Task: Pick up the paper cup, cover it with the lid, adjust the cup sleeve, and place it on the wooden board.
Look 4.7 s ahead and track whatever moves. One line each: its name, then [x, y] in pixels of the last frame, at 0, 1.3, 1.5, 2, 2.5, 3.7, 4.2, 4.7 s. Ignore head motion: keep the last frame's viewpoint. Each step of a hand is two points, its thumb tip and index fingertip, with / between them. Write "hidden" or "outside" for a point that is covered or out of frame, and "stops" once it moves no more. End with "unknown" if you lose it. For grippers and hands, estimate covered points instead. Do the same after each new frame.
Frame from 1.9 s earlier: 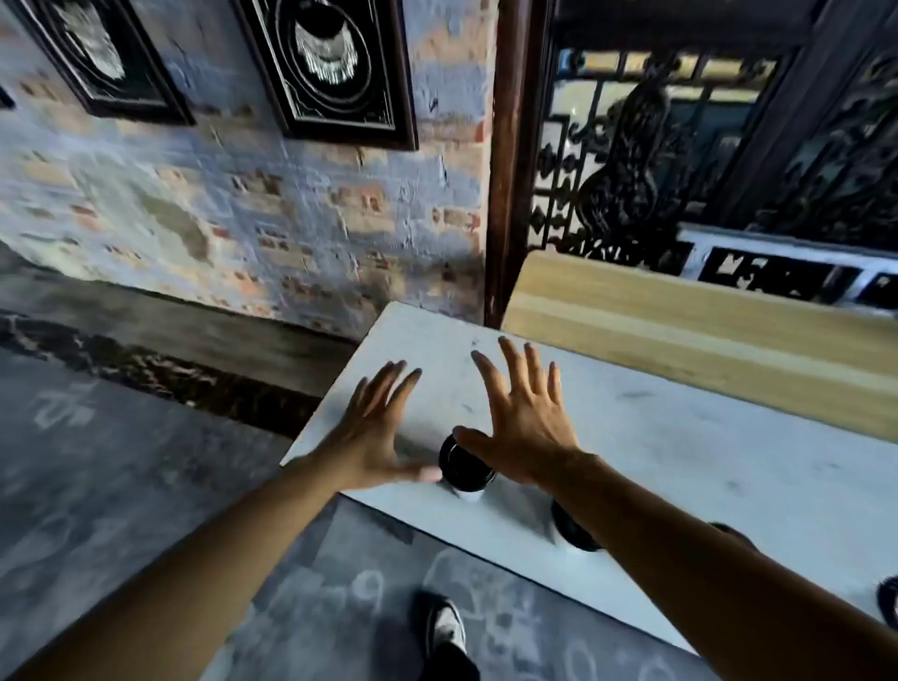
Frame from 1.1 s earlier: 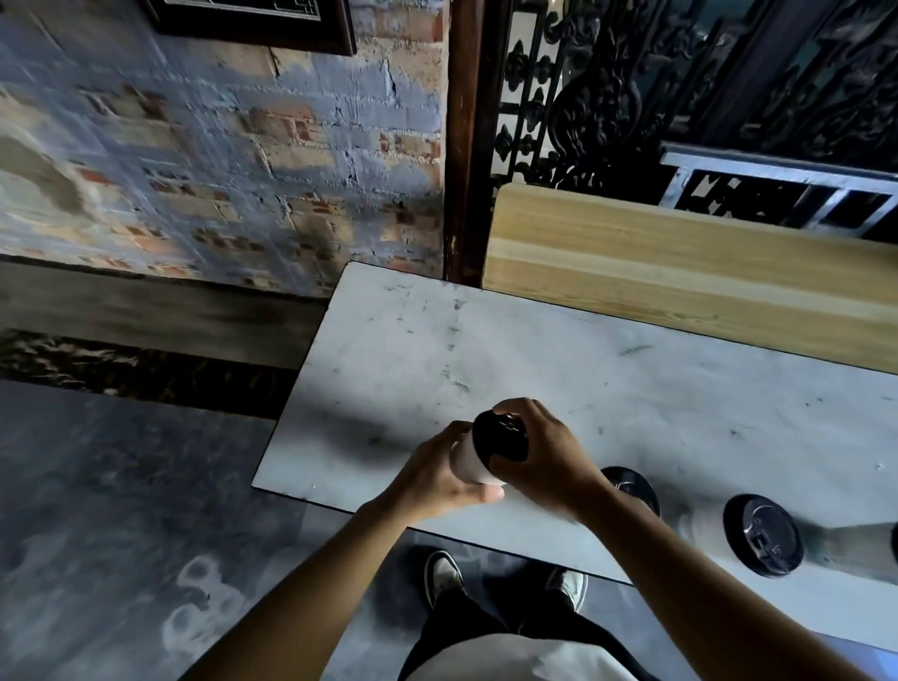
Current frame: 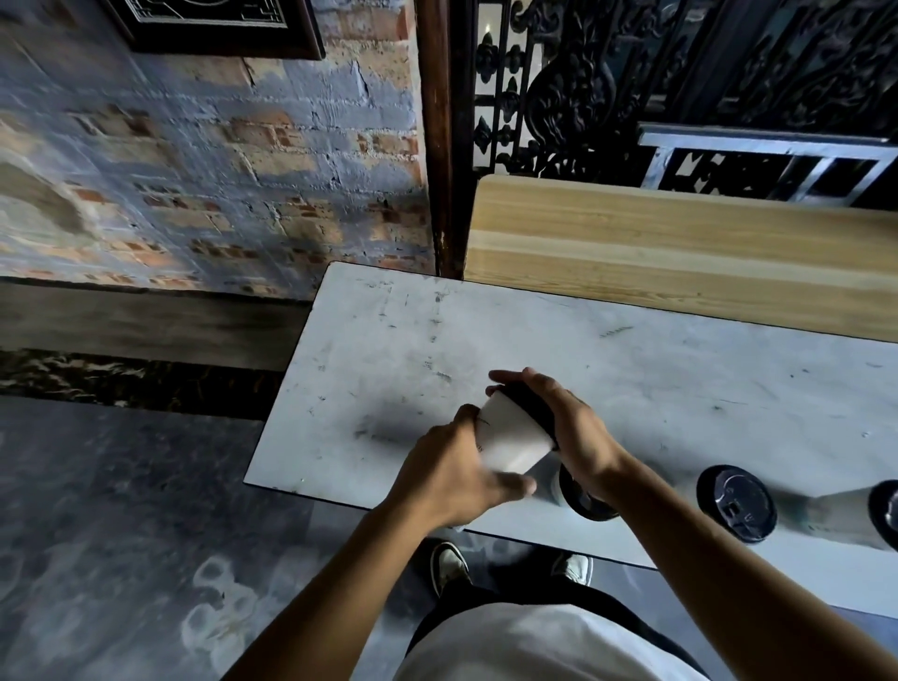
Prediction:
white paper cup with black lid: [508, 434] [504, 444] [508, 437] [507, 426] [502, 419] [511, 404] [517, 413] [521, 413]
left hand: [528, 483]/[489, 430] [486, 397]/[474, 461] [482, 402]/[468, 397] [485, 416]/[479, 397] [465, 418]/[484, 410] [478, 424]/[499, 417] [488, 433]/[486, 419] [486, 423]/[493, 412]
right hand: [526, 372]/[487, 377] [536, 417]/[524, 380] [528, 416]/[532, 381] [539, 400]/[517, 376] [529, 411]/[522, 420] [536, 427]/[530, 386] [529, 444]/[544, 391] [534, 448]/[544, 396]

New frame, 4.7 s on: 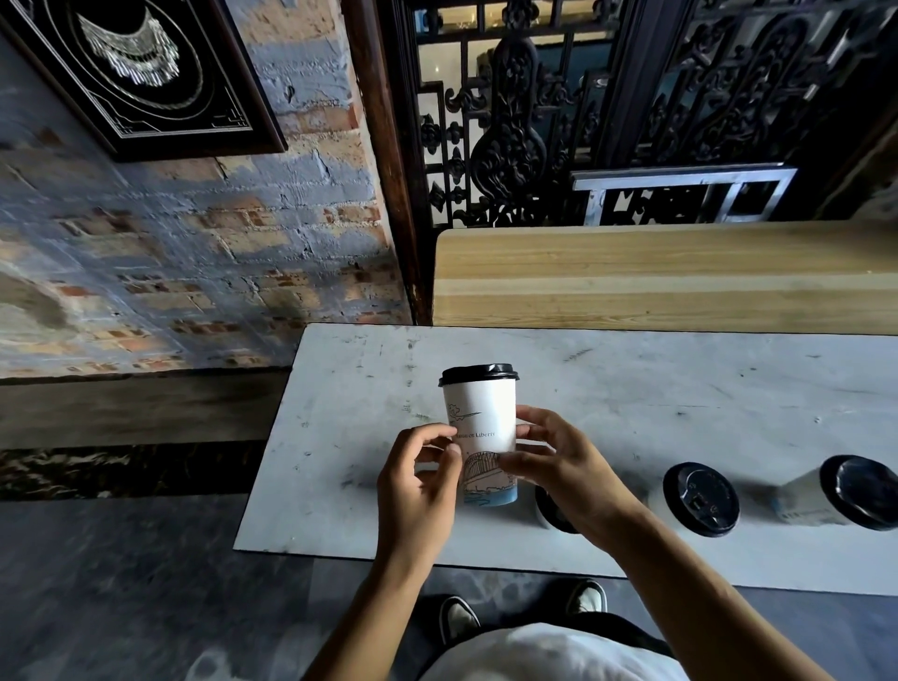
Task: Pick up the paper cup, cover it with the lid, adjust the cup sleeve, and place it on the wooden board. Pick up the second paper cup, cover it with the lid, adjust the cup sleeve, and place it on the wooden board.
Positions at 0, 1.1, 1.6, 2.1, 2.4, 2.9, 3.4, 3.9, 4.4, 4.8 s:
white paper cup with black lid: [483, 434] [491, 415] [506, 402] [480, 350] [447, 283] [448, 256] stops
left hand: [451, 447]/[456, 436] [473, 437]/[458, 417] [492, 443]/[474, 414] [479, 381]/[457, 355] [452, 316]/[436, 296] [442, 288]/[438, 263] [448, 293]/[443, 277] [444, 348]/[433, 315] [519, 548]/[495, 488] [552, 539]/[533, 501]
right hand: [498, 465]/[504, 417] [515, 445]/[512, 402] [526, 432]/[514, 399] [489, 392]/[483, 367] [457, 323]/[459, 304] [449, 282]/[459, 261] [446, 294]/[464, 266] [486, 335]/[506, 292] [553, 490]/[552, 427] [560, 529]/[555, 455]

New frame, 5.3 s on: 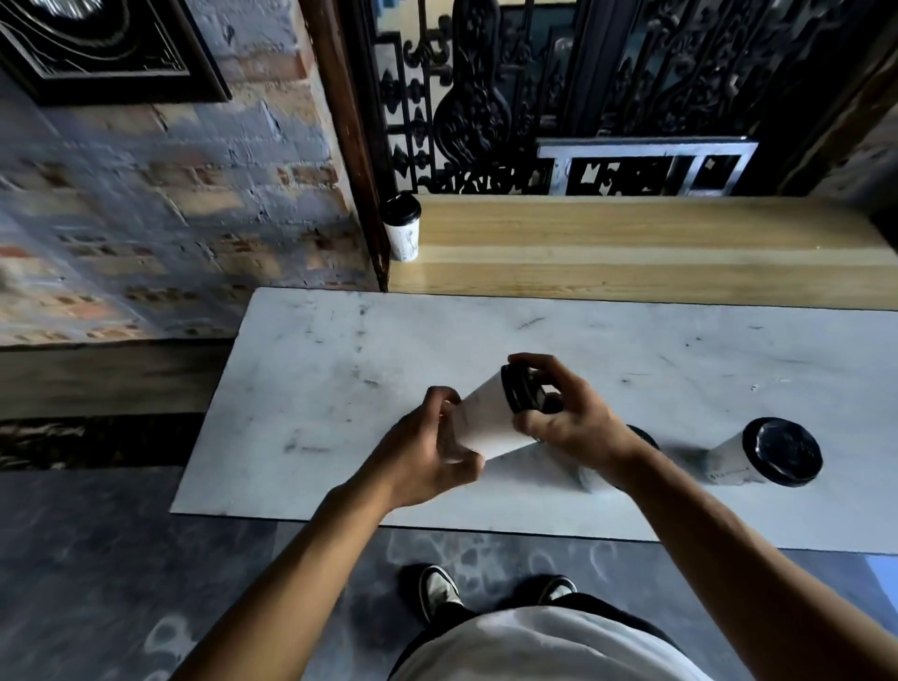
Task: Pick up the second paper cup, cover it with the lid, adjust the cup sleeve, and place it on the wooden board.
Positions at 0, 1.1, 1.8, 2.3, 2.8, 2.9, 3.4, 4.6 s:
white paper cup with black lid: [490, 414] [560, 391] [531, 368] [553, 363] [558, 363] [553, 361] [547, 354] [538, 360]
left hand: [484, 464]/[463, 404] [550, 438]/[528, 371] [525, 330]/[554, 356] [534, 323]/[523, 388] [519, 344]/[543, 317] [518, 334]/[537, 313] [517, 343]/[523, 319] [487, 367]/[507, 349]
right hand: [520, 421]/[507, 362] [580, 332]/[541, 335] [557, 353]/[525, 329] [574, 347]/[551, 327] [574, 345]/[549, 349] [584, 343]/[550, 338] [574, 347]/[557, 326] [560, 363]/[541, 336]

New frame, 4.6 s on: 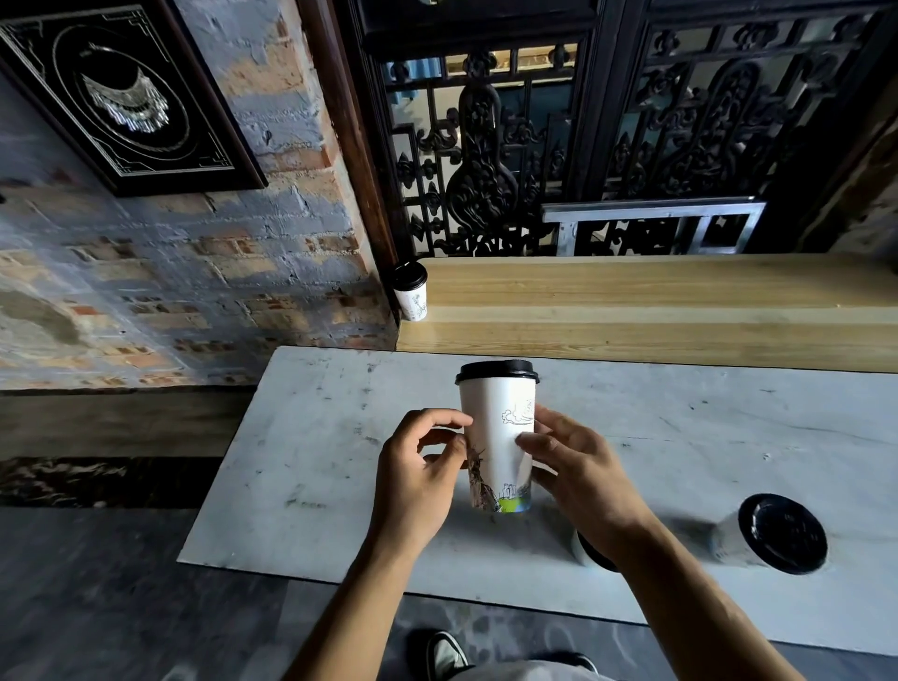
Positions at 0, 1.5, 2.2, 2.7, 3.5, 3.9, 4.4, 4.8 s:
white paper cup with black lid: [498, 435] [509, 431] [501, 419] [512, 419] [540, 406] [510, 351] [473, 287] [480, 283]
left hand: [453, 439]/[467, 424] [497, 455]/[478, 419] [454, 447]/[474, 419] [495, 446]/[473, 414] [512, 439]/[503, 408] [495, 396]/[480, 356] [466, 330]/[460, 304] [476, 318]/[470, 295]
right hand: [521, 438]/[507, 410] [541, 426]/[534, 405] [524, 443]/[520, 408] [536, 433]/[532, 392] [554, 438]/[544, 401] [520, 396]/[523, 358] [479, 321]/[486, 298] [487, 318]/[495, 297]

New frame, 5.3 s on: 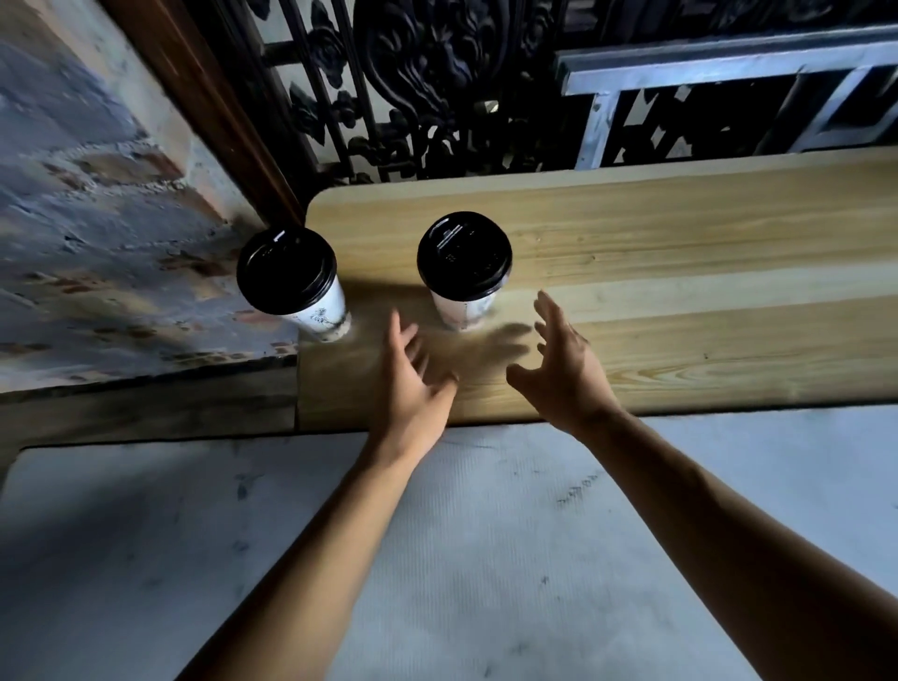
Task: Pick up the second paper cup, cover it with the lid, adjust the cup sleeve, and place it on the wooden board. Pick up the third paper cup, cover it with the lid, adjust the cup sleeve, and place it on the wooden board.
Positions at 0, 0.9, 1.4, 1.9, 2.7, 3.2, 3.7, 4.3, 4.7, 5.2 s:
left hand: [445, 381]/[394, 318] outside outside outside unknown
right hand: [514, 368]/[544, 294] outside outside unknown

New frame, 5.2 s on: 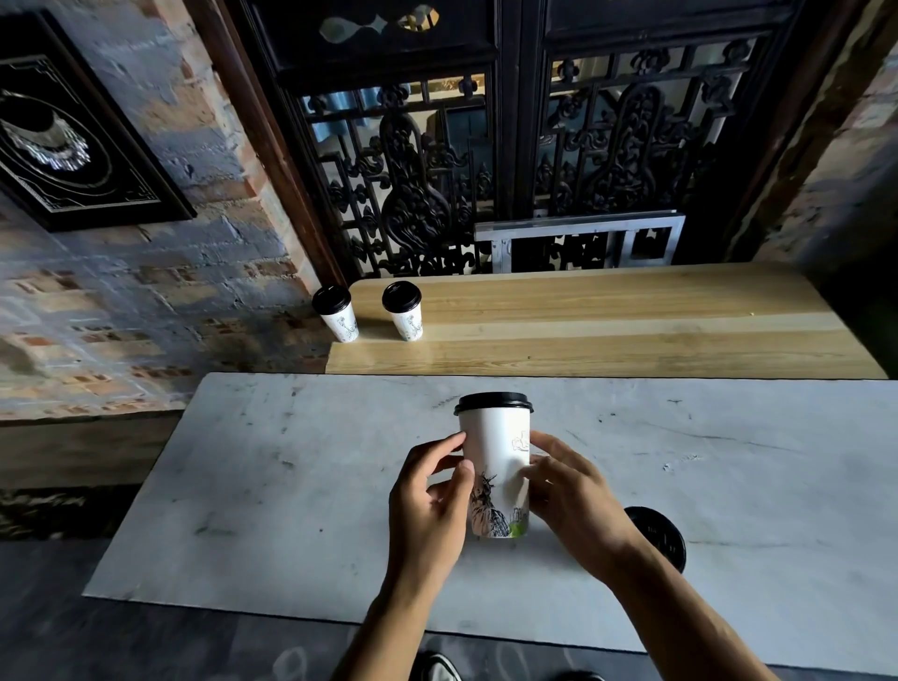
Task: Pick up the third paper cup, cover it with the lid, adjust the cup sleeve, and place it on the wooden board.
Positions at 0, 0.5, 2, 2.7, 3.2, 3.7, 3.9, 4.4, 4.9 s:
white paper cup with black lid: [495, 465] [495, 461] [495, 455] [504, 441] [512, 408] [474, 330] [476, 308] [484, 302] [483, 301]
left hand: [461, 463]/[464, 434] [449, 470]/[465, 445] [481, 463]/[465, 451] [482, 457]/[473, 443] [495, 441]/[483, 409] [469, 362]/[462, 340] [469, 338]/[464, 315] [476, 331]/[472, 310] [474, 357]/[456, 334]
right hand: [525, 466]/[505, 439] [518, 470]/[501, 444] [525, 466]/[520, 427] [517, 469]/[512, 421] [518, 443]/[509, 415] [485, 358]/[487, 332] [483, 332]/[488, 311] [485, 331]/[494, 310] [515, 358]/[532, 333]

